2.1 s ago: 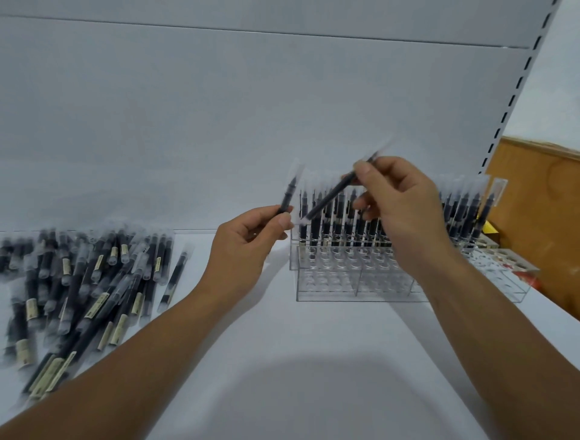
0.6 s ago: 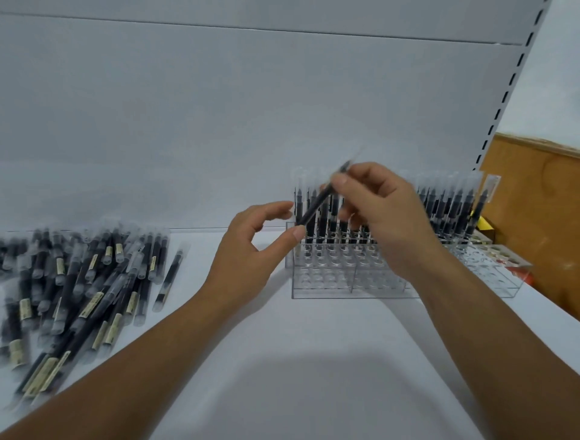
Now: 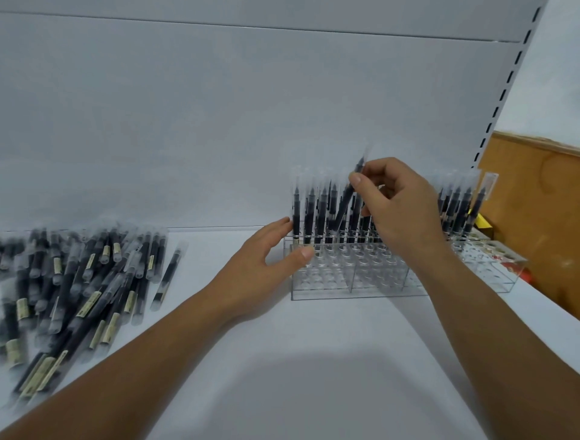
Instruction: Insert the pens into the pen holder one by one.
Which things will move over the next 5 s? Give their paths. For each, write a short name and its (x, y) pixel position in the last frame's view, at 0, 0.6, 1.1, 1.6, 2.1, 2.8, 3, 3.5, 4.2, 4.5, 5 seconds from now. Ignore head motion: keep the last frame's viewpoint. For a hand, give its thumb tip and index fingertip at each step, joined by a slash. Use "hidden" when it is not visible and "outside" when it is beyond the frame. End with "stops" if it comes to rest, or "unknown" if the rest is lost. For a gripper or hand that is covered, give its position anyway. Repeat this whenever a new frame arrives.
black pen with clear cap: (350, 191) (335, 216) hidden hidden hidden hidden hidden hidden hidden hidden hidden
black pen with clear cap: hidden hidden hidden hidden hidden (121, 273) (126, 271) (132, 255) (134, 248) (146, 215) (349, 170)
black pen with clear cap: hidden hidden hidden hidden hidden hidden hidden hidden (101, 242) (125, 218) (269, 157)
black pen with clear cap: hidden hidden hidden hidden hidden hidden hidden (70, 250) (74, 245) (99, 224) (254, 197)
left hand: (312, 247)/(299, 214) (309, 245)/(300, 214) (291, 237)/(280, 213) (56, 334)/(60, 296) (82, 340)/(48, 346) (83, 282)/(56, 294) (74, 294)/(58, 304) (91, 261)/(77, 274) (96, 264)/(92, 262) (127, 244)/(137, 237) (269, 202)/(275, 194)
right hand: (354, 170)/(357, 172) (330, 202)/(338, 205) (333, 205)/(343, 212) (135, 288)/(144, 285) (71, 323)/(123, 313) (135, 297)/(142, 309) (140, 291)/(135, 292) (139, 285)/(140, 271) (140, 278)/(138, 263) (152, 255)/(150, 246) (341, 193)/(341, 180)

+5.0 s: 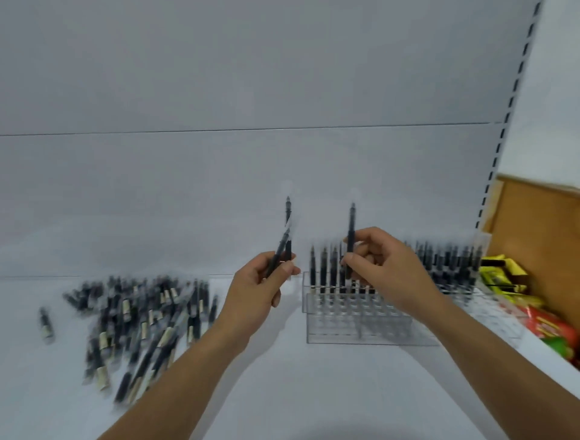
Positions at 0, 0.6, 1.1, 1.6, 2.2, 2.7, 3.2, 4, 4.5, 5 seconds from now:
black pen with clear cap: (351, 236) (366, 249) (366, 268) hidden hidden hidden hidden hidden hidden hidden
black pen with clear cap: (288, 227) (340, 245) (348, 249) (363, 253) (376, 260) hidden hidden hidden hidden hidden
black pen with clear cap: (276, 258) (301, 261) (305, 263) (317, 271) (335, 274) (337, 273) (393, 243) (378, 269) (376, 272) hidden
left hand: (288, 261)/(293, 255) (313, 267)/(319, 259) (317, 271)/(323, 263) (329, 279)/(335, 267) (331, 281)/(333, 275) (333, 280)/(336, 273) (355, 309)/(354, 286) (354, 316)/(353, 291) (354, 316)/(353, 291) (349, 325)/(352, 284)
right hand: (345, 254)/(344, 244) (360, 256)/(364, 250) (356, 263)/(357, 259) (364, 257)/(354, 248) (370, 255)/(373, 254) (363, 271)/(362, 265) (403, 226)/(399, 226) (377, 254)/(382, 257) (372, 261)/(378, 263) (379, 260)/(384, 264)

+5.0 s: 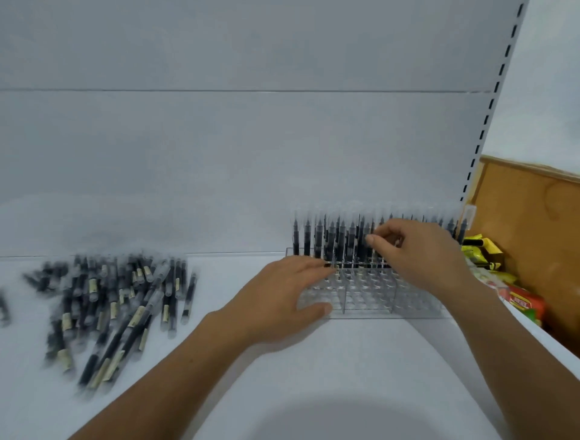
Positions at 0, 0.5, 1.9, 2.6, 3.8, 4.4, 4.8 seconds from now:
black pen with clear cap: hidden hidden (180, 287) (244, 227) (384, 218) (374, 244) (370, 246)
black pen with clear cap: hidden hidden hidden (205, 284) (356, 258) (359, 269) (359, 270)
black pen with clear cap: hidden hidden hidden (216, 221) (351, 199) (360, 209) (360, 209)
left hand: (333, 299)/(336, 258) (145, 321)/(149, 298) (143, 307)/(124, 322) (215, 247)/(210, 266) (357, 232)/(360, 239) (363, 238)/(363, 247) (363, 238)/(363, 248)
right hand: (365, 233)/(369, 238) (183, 296)/(195, 304) (190, 301)/(187, 305) (250, 249)/(248, 240) (381, 226)/(384, 217) (371, 239)/(375, 241) (367, 250)/(379, 257)

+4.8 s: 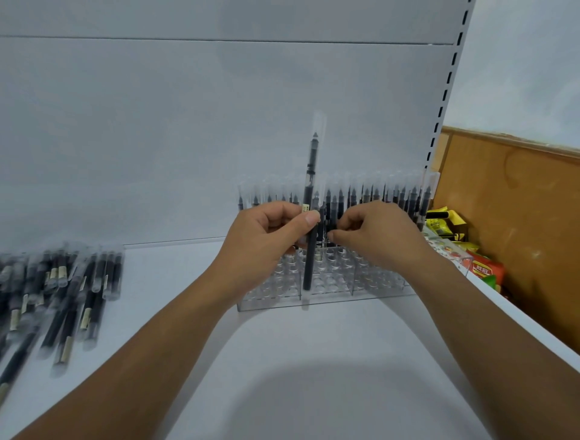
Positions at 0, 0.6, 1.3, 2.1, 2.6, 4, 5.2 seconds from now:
black pen with clear cap: (311, 249) (308, 242) (362, 185) hidden hidden hidden hidden
black pen with clear cap: (310, 179) (304, 176) (310, 172) (317, 179) (346, 189) (357, 219) hidden
left hand: (314, 213)/(316, 224) (309, 208)/(311, 214) (311, 208)/(314, 214) (318, 214)/(318, 218) (335, 236)/(334, 231) (348, 267)/(346, 238) outside
right hand: (325, 227)/(337, 234) (307, 239)/(312, 241) (356, 187)/(359, 193) (347, 212)/(356, 221) (354, 174)/(350, 178) (349, 220)/(359, 225) (45, 332)/(103, 326)

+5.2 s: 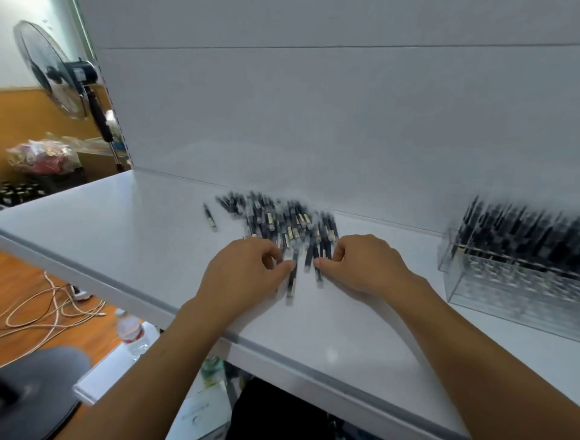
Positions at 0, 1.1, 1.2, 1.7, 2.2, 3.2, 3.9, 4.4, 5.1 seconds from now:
black pen with clear cap: hidden hidden hidden (339, 260) (375, 233) outside outside outside hidden
black pen with clear cap: hidden (293, 274) (293, 272) (293, 268) (343, 224) outside outside outside outside
black pen with clear cap: hidden (284, 283) (286, 281) (283, 276) (330, 232) outside outside stops
left hand: (294, 258)/(283, 260) (299, 272)/(283, 276) (298, 272)/(284, 277) (291, 270)/(278, 273) (341, 230)/(339, 239) outside outside stops
right hand: (315, 257)/(340, 267) (319, 271)/(337, 278) (321, 270)/(338, 278) (352, 275)/(349, 282) (391, 261)/(382, 254) outside outside outside outside

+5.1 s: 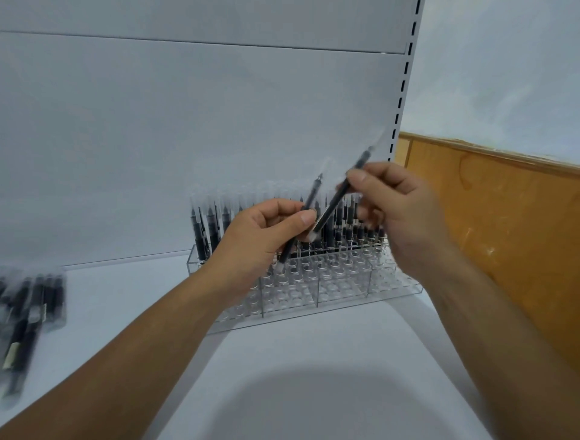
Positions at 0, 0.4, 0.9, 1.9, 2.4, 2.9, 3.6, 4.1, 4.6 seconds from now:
black pen with clear cap: (344, 187) (353, 202) (343, 225) hidden hidden hidden hidden hidden hidden
black pen with clear cap: (303, 216) (304, 212) (306, 214) (384, 184) (366, 203) (356, 226) hidden hidden hidden
left hand: (311, 217)/(315, 215) (311, 216)/(314, 213) (313, 219)/(315, 214) (358, 285)/(358, 246) (354, 284)/(360, 254) (352, 284)/(361, 252) (230, 285)/(241, 251) outside outside
right hand: (351, 177)/(350, 178) (352, 191)/(357, 191) (334, 223)/(346, 228) (390, 163)/(386, 172) (366, 181)/(367, 186) (348, 213)/(359, 222) (315, 216)/(332, 231) outside outside/(7, 353)

